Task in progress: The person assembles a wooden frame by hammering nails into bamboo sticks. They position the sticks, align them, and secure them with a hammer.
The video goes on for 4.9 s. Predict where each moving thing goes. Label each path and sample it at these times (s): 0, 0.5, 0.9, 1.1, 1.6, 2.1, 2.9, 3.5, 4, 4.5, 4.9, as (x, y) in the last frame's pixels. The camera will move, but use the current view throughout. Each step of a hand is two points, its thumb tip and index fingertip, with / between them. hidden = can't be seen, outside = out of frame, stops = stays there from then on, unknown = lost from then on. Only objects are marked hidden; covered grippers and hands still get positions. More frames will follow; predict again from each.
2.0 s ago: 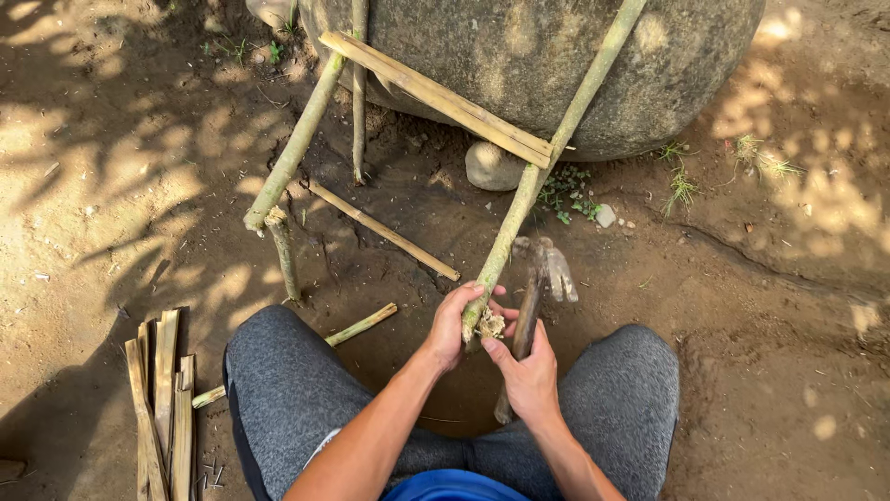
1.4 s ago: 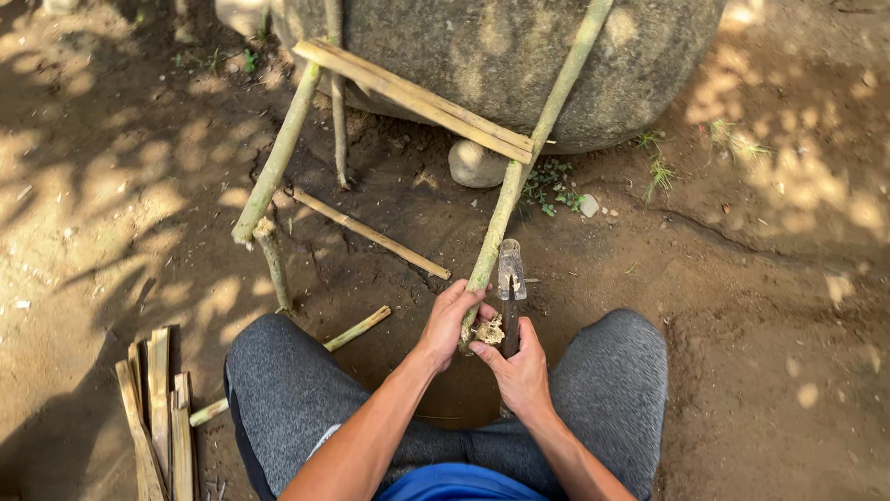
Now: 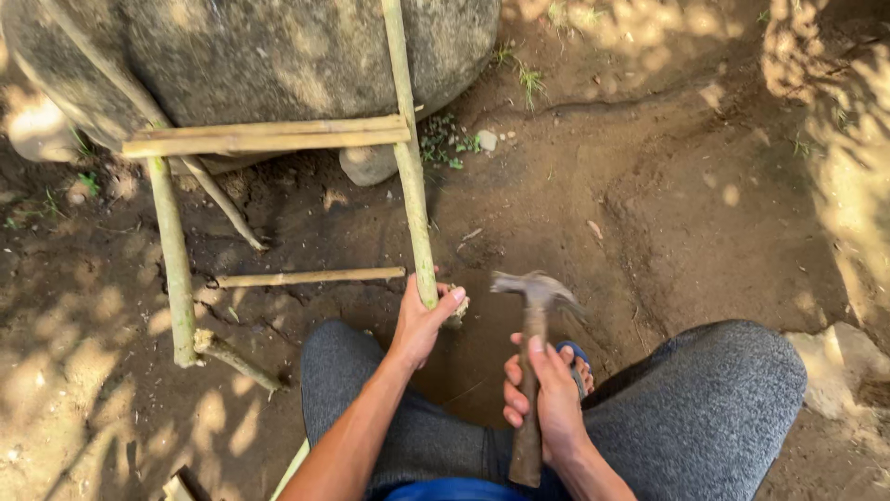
claw hammer: (533, 359) (557, 350) (538, 362) (536, 366) (526, 374) (534, 339) (473, 252) (481, 248) (481, 249) (486, 263) (486, 257)
left hand: (460, 298)/(440, 272) (456, 297)/(437, 273) (450, 293)/(434, 271) (448, 288)/(435, 279) (466, 313)/(444, 285) (479, 323)/(448, 289) (489, 321)/(451, 276) (502, 313)/(459, 274) (498, 313)/(456, 280) (485, 314)/(426, 272) (478, 317)/(420, 269)
right hand: (540, 341)/(517, 338) (564, 331)/(541, 333) (541, 334)/(519, 341) (527, 339)/(512, 347) (519, 346)/(499, 354) (510, 333)/(509, 325) (440, 268)/(460, 237) (449, 266)/(465, 235) (449, 268)/(464, 237) (459, 259)/(467, 251) (463, 260)/(468, 246)

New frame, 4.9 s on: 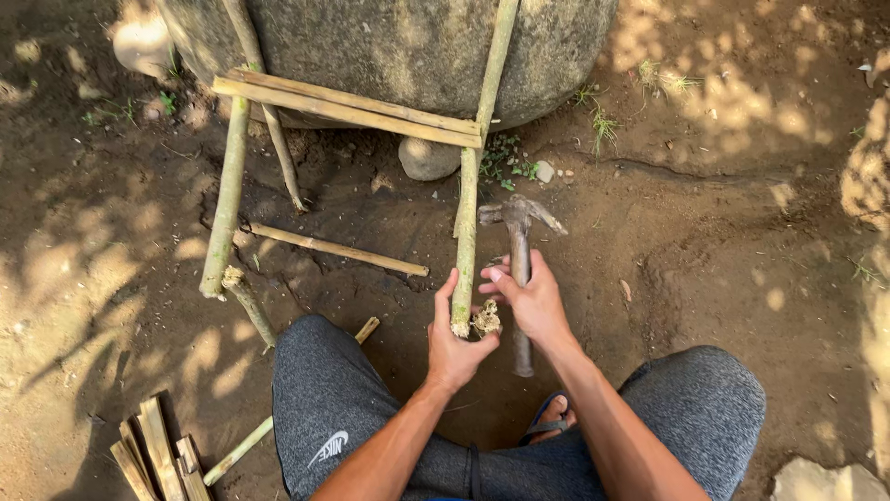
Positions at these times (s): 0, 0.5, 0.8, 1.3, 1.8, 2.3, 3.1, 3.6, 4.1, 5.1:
claw hammer: (520, 276) (541, 322) (554, 376) (554, 382) (576, 375) (611, 360) (542, 379) (537, 338) (542, 339) (542, 347)
wooden stick frame with bamboo slats: (348, 109) (344, 104) (340, 99) (359, 108) (363, 118) (367, 114) (370, 119) (365, 113) (371, 119) (359, 120)
left hand: (496, 331)/(453, 268) (499, 330)/(450, 270) (494, 335)/(448, 268) (492, 326)/(448, 269) (489, 323)/(447, 268) (491, 324)/(450, 274) (486, 324)/(450, 275) (515, 327)/(474, 272) (483, 330)/(481, 269) (476, 296)/(472, 260)
right hand: (497, 271)/(505, 259) (513, 305)/(515, 296) (557, 333)/(540, 338) (560, 339)/(543, 346) (589, 324)/(567, 332) (626, 318)/(607, 326) (527, 337)/(518, 348) (486, 329)/(529, 302) (498, 329)/(533, 306) (505, 326)/(533, 312)

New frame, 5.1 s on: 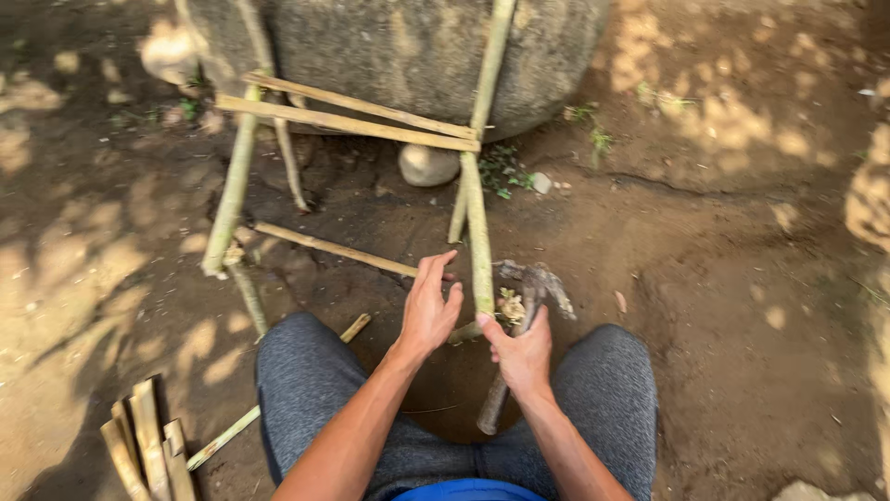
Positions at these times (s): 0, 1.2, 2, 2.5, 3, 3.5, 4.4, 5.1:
claw hammer: (517, 338) (502, 339) (500, 346) (509, 347) (502, 341) (512, 337) (488, 320) (487, 340)
wooden stick frame with bamboo slats: (352, 114) (335, 106) (343, 111) (341, 114) (347, 117) (341, 113) (351, 109) (356, 104)
left hand: (457, 287)/(455, 252) (316, 229)/(299, 206) (476, 294)/(498, 315) (474, 292)/(465, 328) (466, 309)/(452, 349) (453, 313)/(442, 348) (442, 285)/(475, 296) (448, 274)/(459, 295)
right hand: (482, 315)/(512, 305) (472, 314)/(501, 305) (466, 319)/(504, 308) (489, 312)/(505, 309) (479, 316)/(496, 314) (492, 311)/(506, 310) (470, 296)/(479, 274) (491, 306)/(486, 288)

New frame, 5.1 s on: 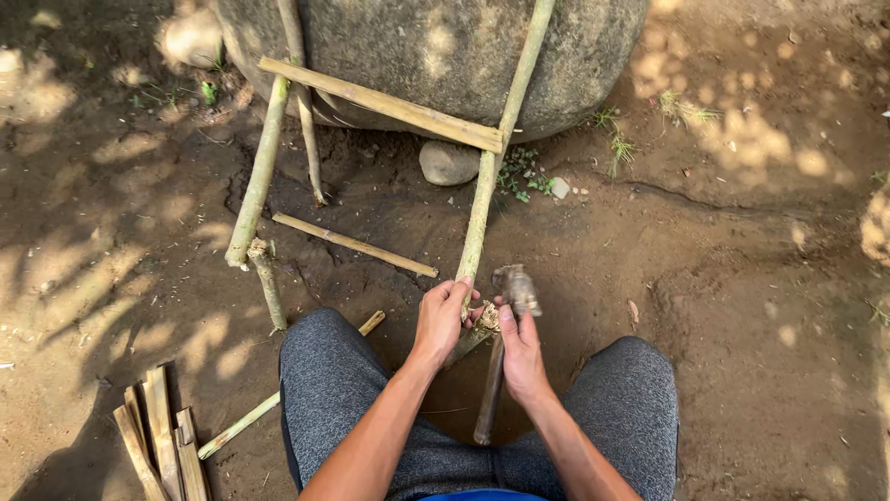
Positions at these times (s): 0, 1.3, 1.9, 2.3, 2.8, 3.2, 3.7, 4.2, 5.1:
claw hammer: (502, 345) (503, 331) (491, 325) (490, 324) (492, 323) (488, 328) (485, 330) (536, 371) (518, 386)
left hand: (466, 278)/(476, 299) (480, 285)/(473, 306) (464, 294)/(456, 282) (453, 317)/(440, 272) (453, 321)/(440, 276) (457, 324)/(439, 277) (477, 336)/(437, 272) (476, 328)/(435, 272) (473, 326)/(438, 272)
right hand: (508, 311)/(502, 293) (505, 294)/(504, 283) (486, 285)/(489, 275) (480, 282)/(479, 272) (486, 280)/(486, 270) (482, 288)/(483, 276) (481, 284)/(481, 275) (560, 320)/(527, 321) (534, 322)/(504, 334)

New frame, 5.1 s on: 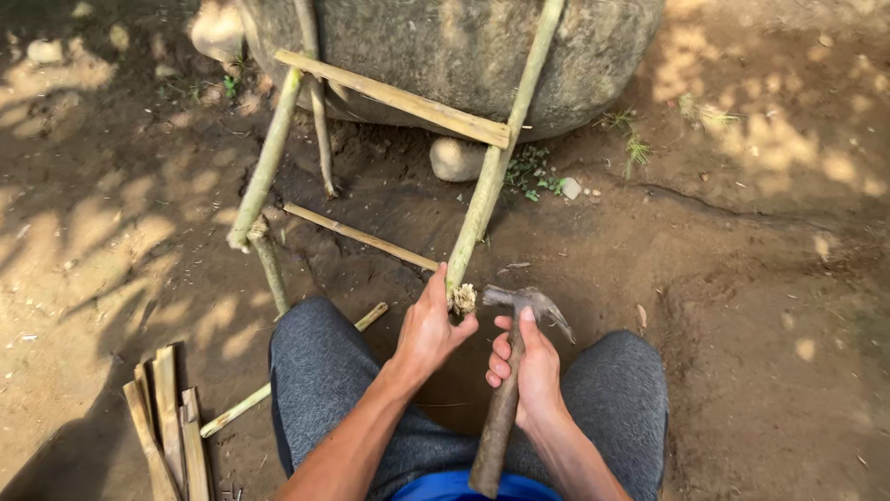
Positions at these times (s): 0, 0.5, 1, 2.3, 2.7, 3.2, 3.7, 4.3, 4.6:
claw hammer: (509, 373) (513, 353) (506, 349) (484, 371) stops
pale green bamboo stick: (293, 369) (293, 369) (293, 369) (293, 365) (306, 353) (313, 305) (402, 240) (457, 261) (462, 251)
left hand: (470, 313)/(438, 258) (483, 310)/(445, 259) (492, 321)/(444, 261) (365, 328)/(351, 320) (335, 348)/(332, 332) (349, 281)/(343, 268) (442, 262)/(445, 219) (491, 278)/(521, 243) (491, 268)/(517, 238)
right hand: (531, 311)/(501, 322) (502, 319)/(499, 318) (490, 328)/(498, 324) (453, 363)/(444, 360) (444, 373)/(438, 368) (466, 367)/(464, 371) (504, 306)/(497, 324) (570, 294)/(560, 261) (590, 278)/(566, 264)

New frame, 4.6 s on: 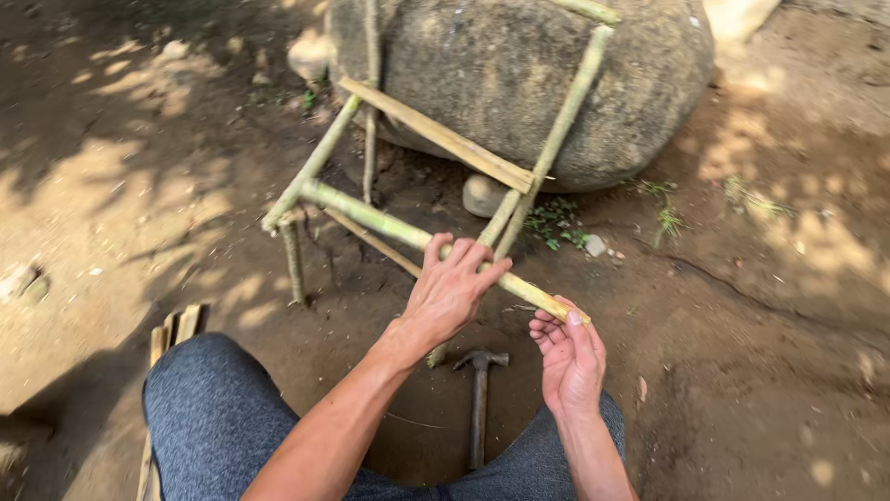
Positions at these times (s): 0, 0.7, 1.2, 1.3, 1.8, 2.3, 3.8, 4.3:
claw hammer: (480, 398) (480, 398) (476, 397) (479, 400) (491, 370) (505, 301) (481, 308) (483, 308)
wooden stick frame with bamboo slats: (437, 135) (437, 135) (437, 135) (437, 135) (437, 135) (437, 135) (427, 116) (423, 113)
pale green bamboo stick: (445, 252) (384, 229) (357, 208) (359, 212) (357, 216) (346, 219) (368, 227) (372, 227)
left hand: (481, 282)/(509, 259) (385, 216)/(397, 221) (378, 213)/(390, 212) (380, 217)/(389, 213) (378, 213)/(385, 212) (365, 211)/(375, 220) (385, 219)/(396, 226) (392, 219)/(406, 227)
right hand: (576, 315)/(558, 298) (534, 297)/(508, 284) (470, 410)/(496, 401) (469, 414)/(495, 401) (483, 345)/(486, 357) (500, 300)/(506, 302) (458, 301)/(486, 296) (460, 305)/(487, 299)

